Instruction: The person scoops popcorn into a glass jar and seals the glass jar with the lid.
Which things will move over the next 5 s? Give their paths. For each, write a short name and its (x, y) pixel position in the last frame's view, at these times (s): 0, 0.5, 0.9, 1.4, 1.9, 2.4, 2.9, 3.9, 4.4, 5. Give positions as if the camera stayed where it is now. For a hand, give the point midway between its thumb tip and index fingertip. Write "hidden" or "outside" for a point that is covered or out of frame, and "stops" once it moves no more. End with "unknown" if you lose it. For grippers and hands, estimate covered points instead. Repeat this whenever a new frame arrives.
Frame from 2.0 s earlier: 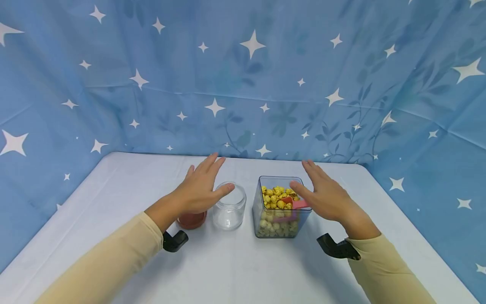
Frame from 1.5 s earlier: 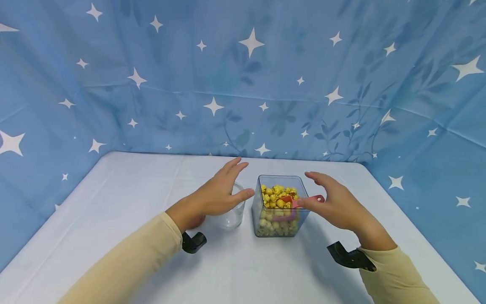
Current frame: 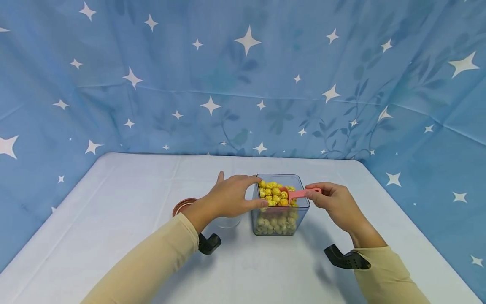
pink plastic scoop: (289, 196) (289, 193) (288, 192) (294, 189) (299, 184) (291, 177) (277, 174) (262, 177) (256, 178) (257, 179)
left hand: (269, 192) (269, 192) (269, 192) (269, 192) (269, 191) (253, 183) (235, 188) (233, 193) stops
right hand: (311, 191) (313, 186) (311, 186) (320, 182) (325, 179) (320, 171) (308, 167) (290, 166) (283, 166) (284, 166)

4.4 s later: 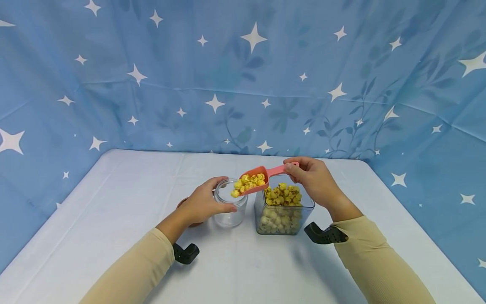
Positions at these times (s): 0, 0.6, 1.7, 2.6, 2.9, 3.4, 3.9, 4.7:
pink plastic scoop: (260, 177) (261, 178) (308, 180) (306, 179) (304, 177) (301, 180) (295, 183) (291, 192)
left hand: (237, 192) (236, 193) (254, 180) (274, 187) unknown
right hand: (288, 165) (289, 166) (339, 171) (321, 169) (314, 165) (311, 167) (310, 169) (310, 182)

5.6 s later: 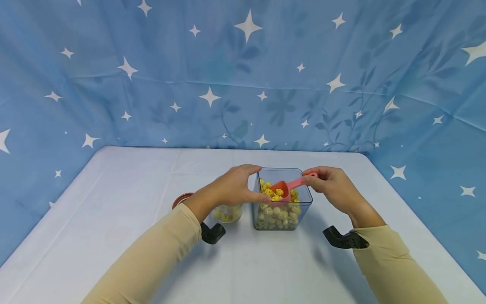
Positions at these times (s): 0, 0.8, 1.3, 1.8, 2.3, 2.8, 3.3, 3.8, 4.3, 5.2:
pink plastic scoop: (284, 188) (281, 186) (284, 183) (286, 180) (288, 179) (291, 178) (290, 173) (276, 167) (262, 170) (262, 172)
right hand: (307, 177) (305, 176) (311, 177) (314, 175) (315, 175) (319, 175) (320, 170) (307, 161) (291, 161) (292, 161)

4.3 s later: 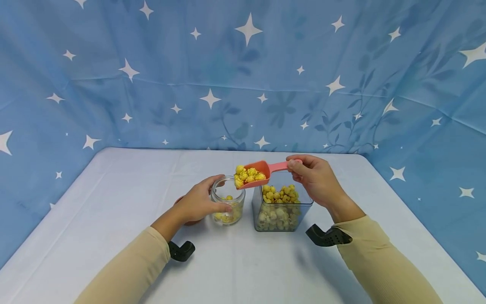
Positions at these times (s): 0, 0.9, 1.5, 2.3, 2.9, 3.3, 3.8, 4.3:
pink plastic scoop: (263, 171) (262, 173) (300, 175) (298, 192) (290, 199) (290, 199) (289, 197) (282, 197)
left hand: (232, 191) (232, 191) (245, 177) (272, 183) stops
right hand: (291, 163) (292, 162) (329, 163) (318, 174) (308, 188) (309, 188) (309, 184) (301, 187)

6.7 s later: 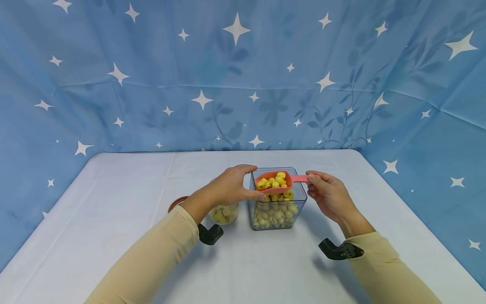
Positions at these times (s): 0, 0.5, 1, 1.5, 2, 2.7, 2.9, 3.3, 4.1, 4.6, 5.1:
pink plastic scoop: (285, 181) (289, 174) (275, 167) (260, 168) (253, 170) (250, 173) (250, 173) (250, 172) (264, 167) (293, 171) (291, 177)
left hand: (265, 182) (261, 179) (232, 177) (226, 187) (227, 191) (227, 191) (227, 191) (227, 191) (227, 191) (236, 179) (264, 179)
right hand: (310, 174) (316, 168) (303, 160) (288, 158) (280, 158) (273, 158) (272, 158) (272, 158) (291, 155) (322, 160) (312, 163)

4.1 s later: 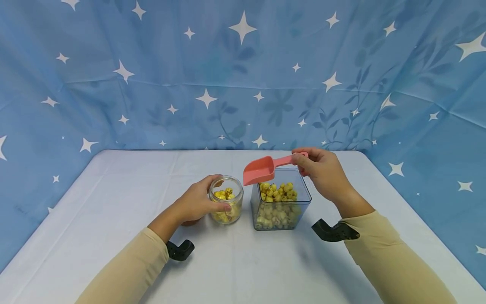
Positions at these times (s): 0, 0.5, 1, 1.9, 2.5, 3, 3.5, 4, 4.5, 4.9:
pink plastic scoop: (268, 167) (298, 172) (296, 178) (280, 186) (275, 189) (276, 187) (281, 182) (283, 180) stops
left hand: (230, 191) (240, 179) (268, 179) (270, 182) stops
right hand: (296, 156) (327, 161) (317, 164) (291, 175) (291, 181) (297, 179) (306, 176) (310, 175) stops

